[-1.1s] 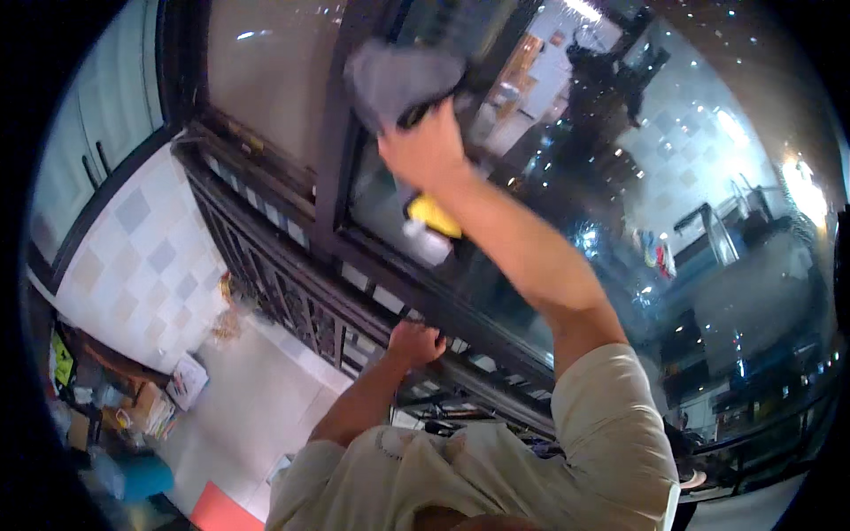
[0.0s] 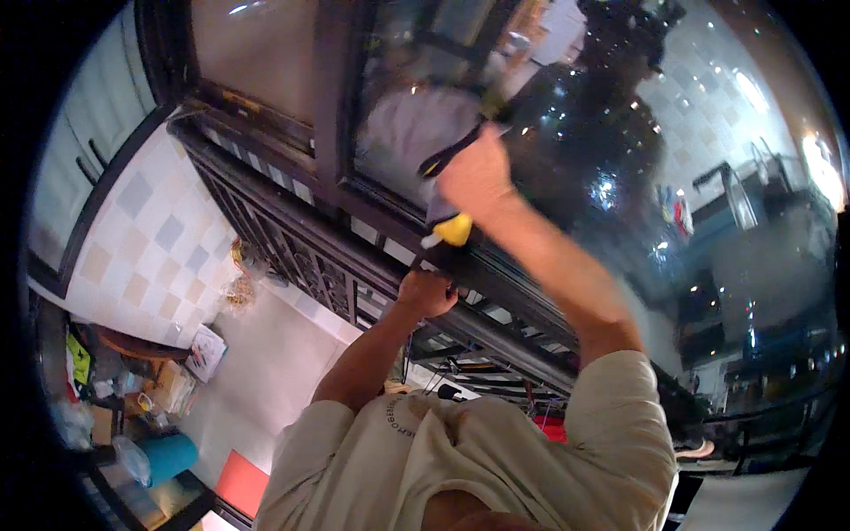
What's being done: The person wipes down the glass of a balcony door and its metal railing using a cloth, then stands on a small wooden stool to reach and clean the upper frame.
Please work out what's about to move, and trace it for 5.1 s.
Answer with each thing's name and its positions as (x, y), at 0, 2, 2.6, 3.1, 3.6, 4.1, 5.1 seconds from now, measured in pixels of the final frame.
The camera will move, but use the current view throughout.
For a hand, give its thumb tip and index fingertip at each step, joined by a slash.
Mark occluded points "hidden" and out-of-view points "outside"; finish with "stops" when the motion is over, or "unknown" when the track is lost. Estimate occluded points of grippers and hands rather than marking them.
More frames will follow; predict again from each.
gray and yellow cleaning cloth: (428, 143) hidden (828, 219) (770, 376) (718, 140) (708, 389) (636, 361)
left hand: (455, 292)/(441, 291) (443, 288)/(428, 286) (444, 285)/(431, 281) (444, 285)/(430, 283) (441, 279)/(427, 275) (446, 286)/(435, 282) (445, 287)/(433, 286)

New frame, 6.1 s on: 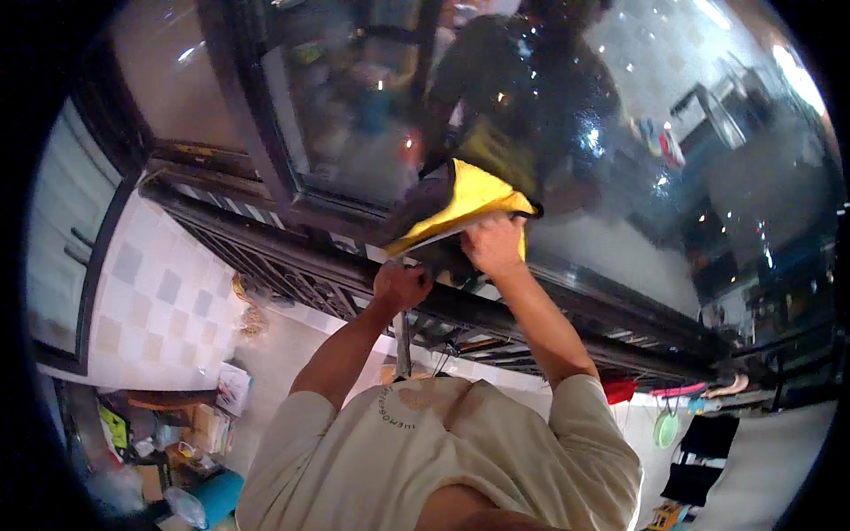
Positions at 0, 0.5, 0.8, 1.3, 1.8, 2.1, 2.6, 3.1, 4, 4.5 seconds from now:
gray and yellow cleaning cloth: (458, 206) (383, 170) (359, 36) (345, 107) (817, 157) (684, 156) (635, 240) (647, 294) (598, 347) (596, 350)
left hand: (428, 277)/(420, 277) (432, 280)/(425, 277) (425, 275)/(416, 278) (433, 275)/(424, 279) (436, 278)/(427, 280) (423, 276)/(414, 276) (414, 272)/(405, 271) (410, 268)/(398, 266) (403, 265)/(396, 260) (402, 265)/(396, 261)
right hand: (462, 237)/(461, 202) (408, 204)/(391, 190) (400, 32)/(395, 20) (343, 114)/(334, 104) unknown

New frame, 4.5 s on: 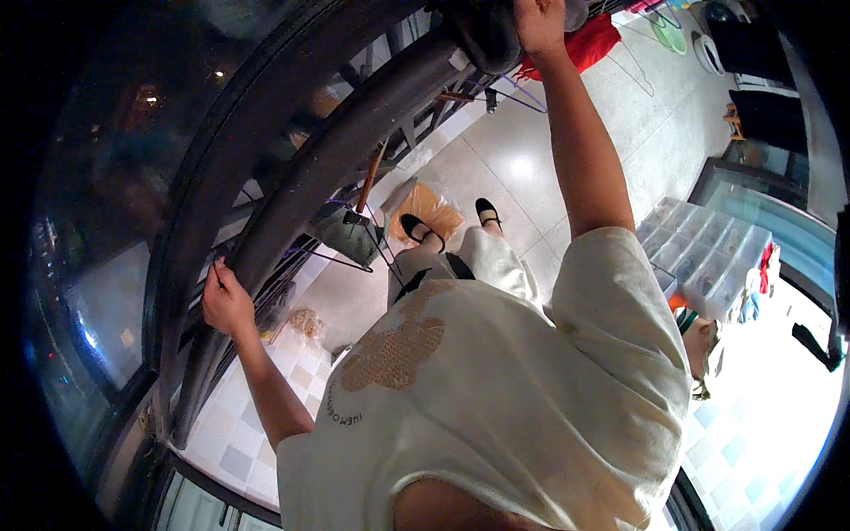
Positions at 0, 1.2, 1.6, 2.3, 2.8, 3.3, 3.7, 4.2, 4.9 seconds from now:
gray and yellow cleaning cloth: (505, 27) outside outside (351, 106) (289, 176) (202, 336) (192, 350) (210, 360) (315, 342)
left hand: (219, 263)/(219, 257) (188, 252)/(185, 251) (190, 252)/(189, 249) (186, 249)/(183, 240) (193, 272)/(185, 253) (252, 370)/(246, 368) (259, 367)/(253, 366) (272, 377)/(260, 375) (303, 373)/(286, 346)
right hand: outside outside outside (320, 158)/(282, 102) (259, 220)/(225, 177) (209, 361)/(176, 358) (197, 372)/(172, 372) (198, 369)/(186, 363) (306, 341)/(292, 348)

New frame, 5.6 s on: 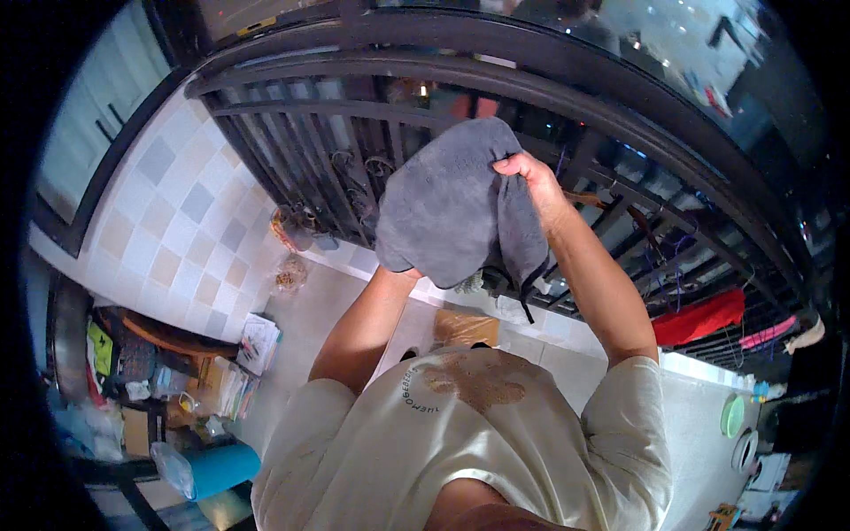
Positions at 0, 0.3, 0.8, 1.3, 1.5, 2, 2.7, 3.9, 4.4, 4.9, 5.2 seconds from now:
gray and yellow cleaning cloth: (458, 202) (397, 214) (202, 141) (189, 101) (204, 92) (215, 88) (334, 71) (273, 174) (215, 132) (229, 128) (277, 120)
left hand: (430, 190)/(451, 165) (368, 196)/(389, 172) (180, 141)/(190, 120) (189, 90)/(188, 84) (210, 84)/(207, 79) (225, 75)/(226, 72) (368, 55)/(366, 52) (239, 159)/(253, 143) (204, 118)/(207, 112) (237, 111)/(235, 105) (288, 116)/(283, 107)
right hand: (500, 165)/(473, 155) (460, 174)/(452, 152) (421, 56)/(421, 40) (440, 62)/(450, 58) (450, 69)/(462, 62) (437, 68)/(455, 59) (432, 28)/(434, 36) (420, 41)/(438, 50) (448, 49)/(459, 58) (447, 58)/(464, 61) (442, 56)/(454, 59)

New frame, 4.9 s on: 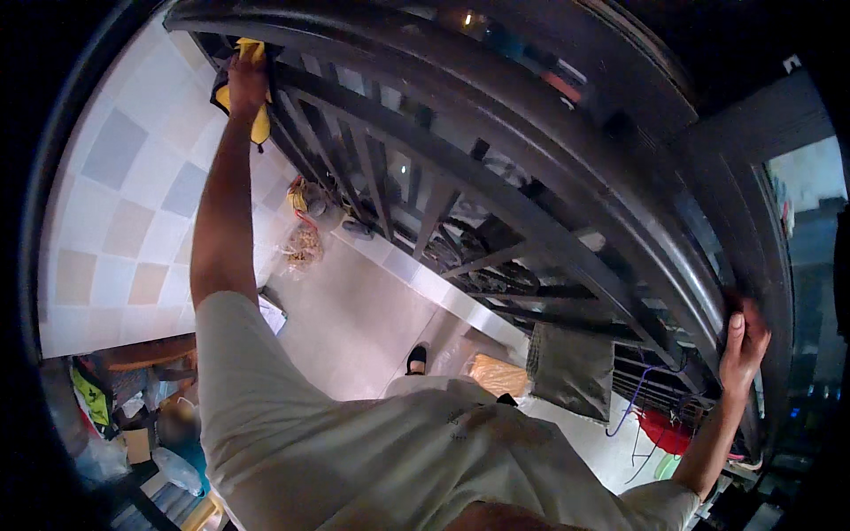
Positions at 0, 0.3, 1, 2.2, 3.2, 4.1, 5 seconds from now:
gray and yellow cleaning cloth: (244, 86) (353, 119) (604, 336) (501, 428) (591, 473) (623, 496) (752, 386)
left hand: (264, 56)/(260, 43) (378, 119)/(369, 93) (589, 338)/(610, 318) (496, 422)/(530, 381) (599, 481)/(635, 437) (575, 487)/(602, 464) (722, 335)/(745, 310)
right hand: (736, 312)/(734, 294) (736, 301)/(732, 289) (732, 278)/(724, 251) (733, 273)/(719, 260) (720, 441)/(666, 411) (654, 519)/(661, 488) (735, 391)/(762, 381)

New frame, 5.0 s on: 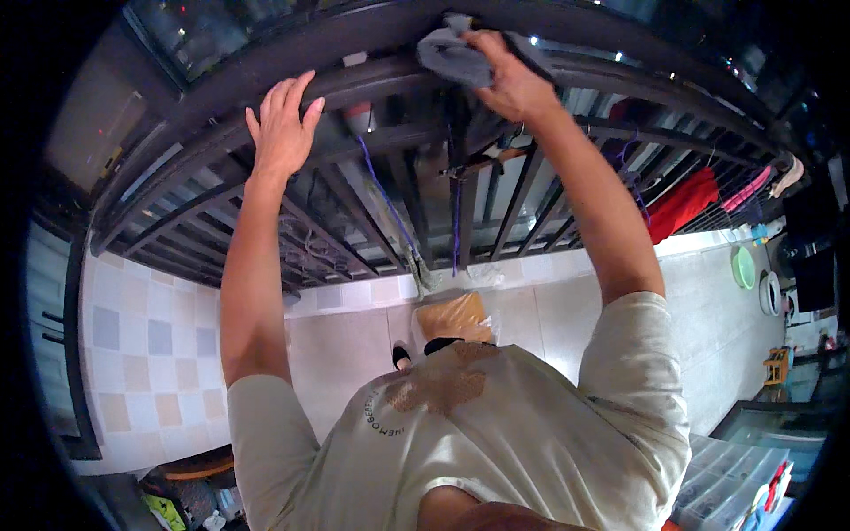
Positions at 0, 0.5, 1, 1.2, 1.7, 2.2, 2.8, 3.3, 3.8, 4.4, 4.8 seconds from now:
gray and yellow cleaning cloth: (475, 56) (592, 82) (620, 144) (575, 238) (460, 323) (400, 339) (372, 339) (439, 339) (616, 316) (639, 282) (706, 183)
purple wire clothes hanger: (457, 212) (457, 212) (457, 212) (457, 212) (457, 212) (457, 212) (449, 201) (451, 189) (451, 189) hidden hidden
left hand: (319, 101)/(309, 73) (327, 117)/(312, 80) (394, 247)/(383, 214) (413, 261)/(405, 233) (447, 312)/(457, 264) (384, 342)/(397, 296) (345, 334)/(364, 291) (380, 327)/(403, 265) (596, 291)/(594, 249) (636, 252)/(633, 229) (698, 185)/(682, 149)
right hand: (478, 82)/(467, 39) (585, 78)/(598, 47) (632, 133)/(652, 114) (601, 229)/(601, 193) (459, 340)/(452, 291) (479, 239)/(477, 215) (435, 212)/(440, 202) (527, 224)/(529, 206) (660, 243)/(657, 234) (661, 313)/(687, 263) (718, 208)/(735, 165)

